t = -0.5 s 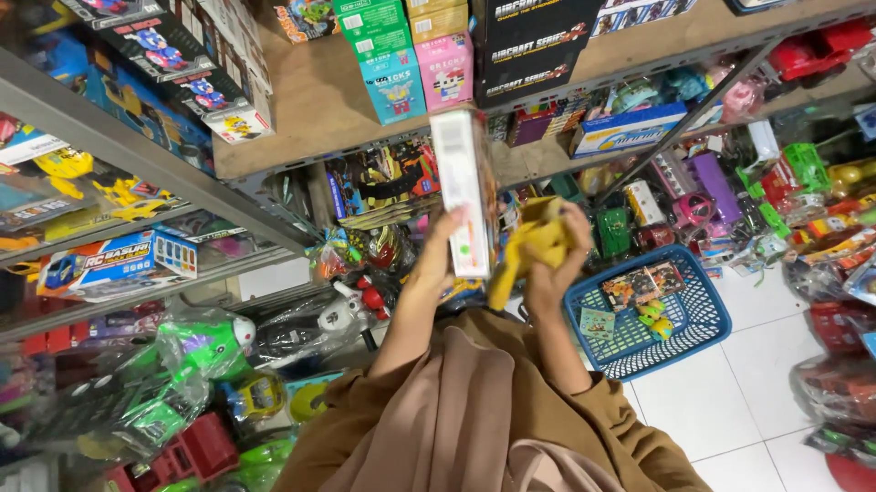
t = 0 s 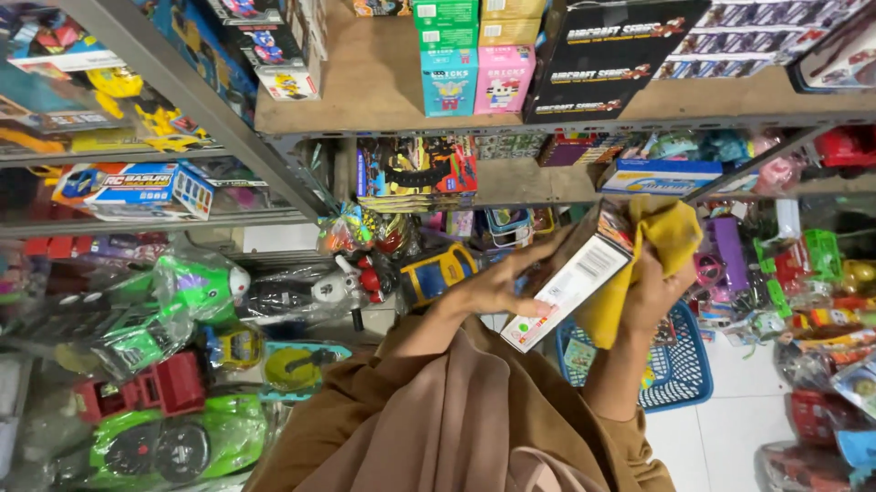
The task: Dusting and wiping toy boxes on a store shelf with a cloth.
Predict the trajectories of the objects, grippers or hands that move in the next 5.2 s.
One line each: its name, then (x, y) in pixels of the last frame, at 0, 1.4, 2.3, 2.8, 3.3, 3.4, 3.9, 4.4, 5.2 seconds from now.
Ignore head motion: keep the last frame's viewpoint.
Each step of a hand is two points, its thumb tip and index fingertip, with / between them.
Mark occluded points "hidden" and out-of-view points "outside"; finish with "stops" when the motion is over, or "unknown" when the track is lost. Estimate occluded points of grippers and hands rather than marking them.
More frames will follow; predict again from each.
dark toy box with orange artwork and white barcode side: (571, 277) (557, 228) (595, 276) (602, 239) (522, 208) (531, 217) (597, 285) (600, 299) (602, 288)
yellow cloth: (652, 249) (565, 276) (690, 263) (636, 271) (568, 267) (569, 284) (672, 275) (678, 304) (649, 301)
left hand: (545, 312)/(565, 226) (539, 250)/(557, 213) (553, 316)/(602, 240) (577, 289)/(585, 198) (508, 218)/(544, 206) (517, 223)/(550, 210) (577, 316)/(589, 246) (577, 337)/(601, 260) (576, 322)/(595, 250)
right hand: (644, 251)/(652, 227) (568, 271)/(593, 253) (671, 251)/(702, 235) (617, 264)/(634, 237) (551, 273)/(567, 268) (556, 284)/(576, 275) (661, 255)/(686, 237) (684, 295)/(692, 266) (626, 281)/(652, 251)

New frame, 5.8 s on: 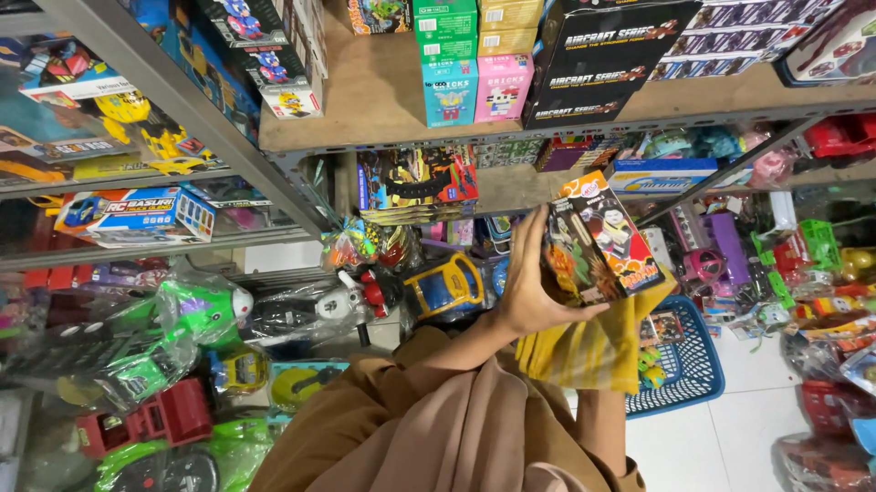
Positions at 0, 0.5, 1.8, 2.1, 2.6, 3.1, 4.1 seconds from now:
dark toy box with orange artwork and white barcode side: (594, 243) (604, 271) (504, 214) (462, 211) (350, 92) (367, 9) outside
yellow cloth: (591, 342) (677, 308) (553, 277) (530, 259) (525, 266) (531, 265) (556, 258)
left hand: (604, 305)/(540, 203) (576, 306)/(561, 219) (515, 232)/(511, 210) (465, 221)/(466, 203) (408, 111)/(318, 103) (417, 40)/(325, 17) outside
right hand: (634, 293)/(606, 266) (684, 306)/(711, 287) (546, 267)/(567, 256) (527, 263)/(537, 249) (531, 269)/(540, 248) (538, 268)/(548, 248) (562, 260)/(575, 241)

